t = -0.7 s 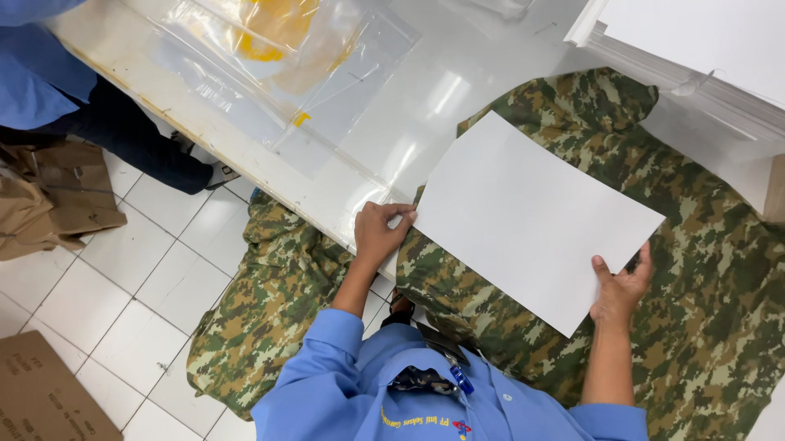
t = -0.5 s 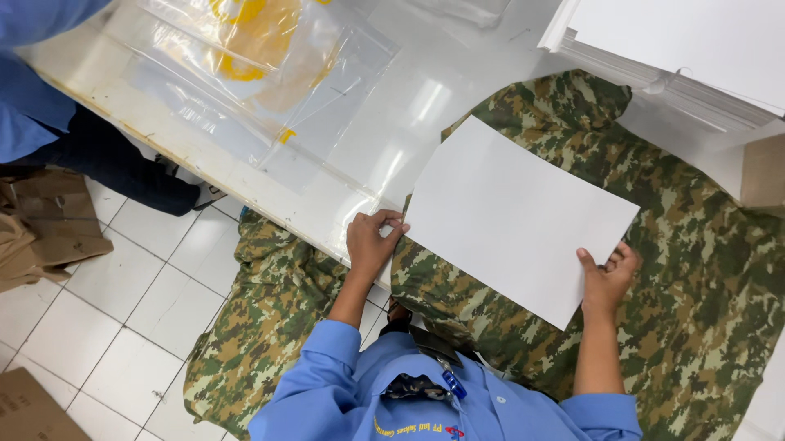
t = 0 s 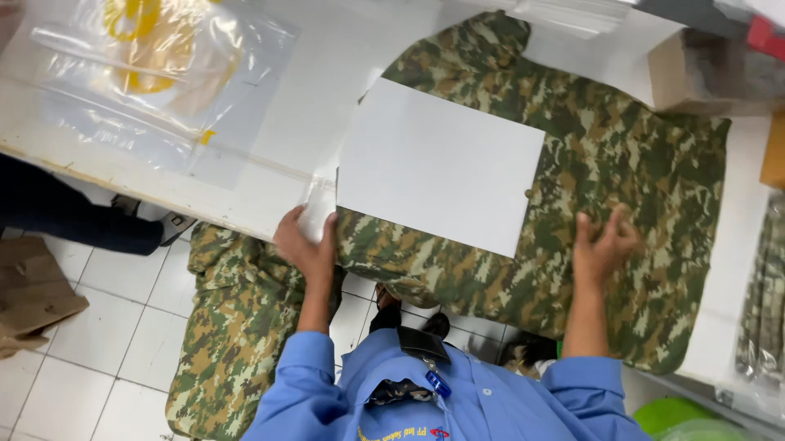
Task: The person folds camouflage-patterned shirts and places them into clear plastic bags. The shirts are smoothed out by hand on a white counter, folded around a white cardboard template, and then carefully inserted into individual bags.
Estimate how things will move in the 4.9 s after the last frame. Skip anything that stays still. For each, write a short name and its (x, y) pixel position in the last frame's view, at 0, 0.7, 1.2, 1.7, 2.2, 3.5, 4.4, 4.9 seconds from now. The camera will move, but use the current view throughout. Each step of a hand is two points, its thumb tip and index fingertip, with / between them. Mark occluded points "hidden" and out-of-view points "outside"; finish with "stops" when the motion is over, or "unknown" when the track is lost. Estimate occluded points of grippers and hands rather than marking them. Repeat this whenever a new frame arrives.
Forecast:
camouflage shirt: (546, 202) (566, 201) (559, 161) (565, 168) (563, 165) (541, 199) (535, 178) (532, 177)
left hand: (337, 221)/(311, 217) (392, 292)/(384, 300) (429, 128)/(438, 138) (371, 176)/(359, 180) (433, 92)/(420, 73) (458, 147)/(436, 113) (387, 171)/(380, 179) (385, 161)/(381, 165)
right hand: (583, 227)/(626, 220) (693, 374)/(724, 377) (700, 254)/(721, 253) (499, 171)/(536, 138) (691, 145)/(704, 136) (703, 205)/(717, 194) (397, 154)/(409, 137) (404, 166)/(410, 154)

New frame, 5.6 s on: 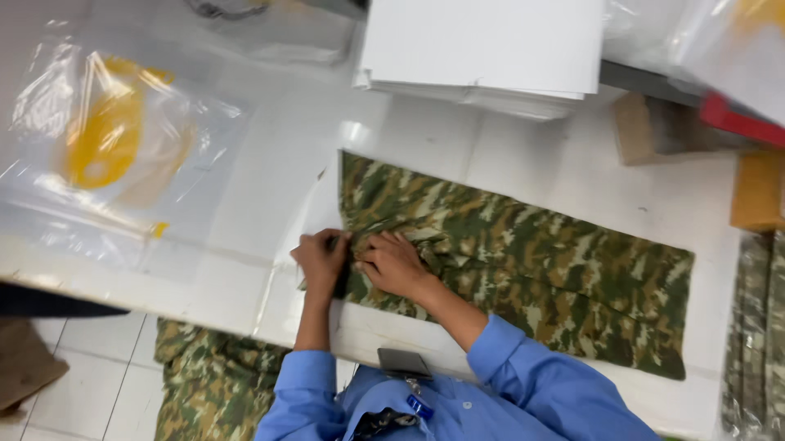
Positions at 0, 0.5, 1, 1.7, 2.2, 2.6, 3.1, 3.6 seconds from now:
camouflage shirt: (509, 263) (476, 266) (479, 260) (445, 252) (444, 244) (475, 254) (471, 265) (495, 280)
left hand: (353, 237)/(345, 241) (340, 239)/(334, 240) (344, 241)/(337, 238) (332, 250)/(322, 250) (330, 247)/(318, 257) (334, 248)/(324, 255) (452, 288)/(427, 248) (402, 298)/(378, 267)
right hand: (366, 262)/(367, 260) (662, 143)/(661, 137) (659, 108)/(684, 89) (322, 231)/(319, 231) (328, 236)/(326, 237) (408, 230)/(376, 229) (638, 297)/(668, 311) (658, 279)/(677, 242)

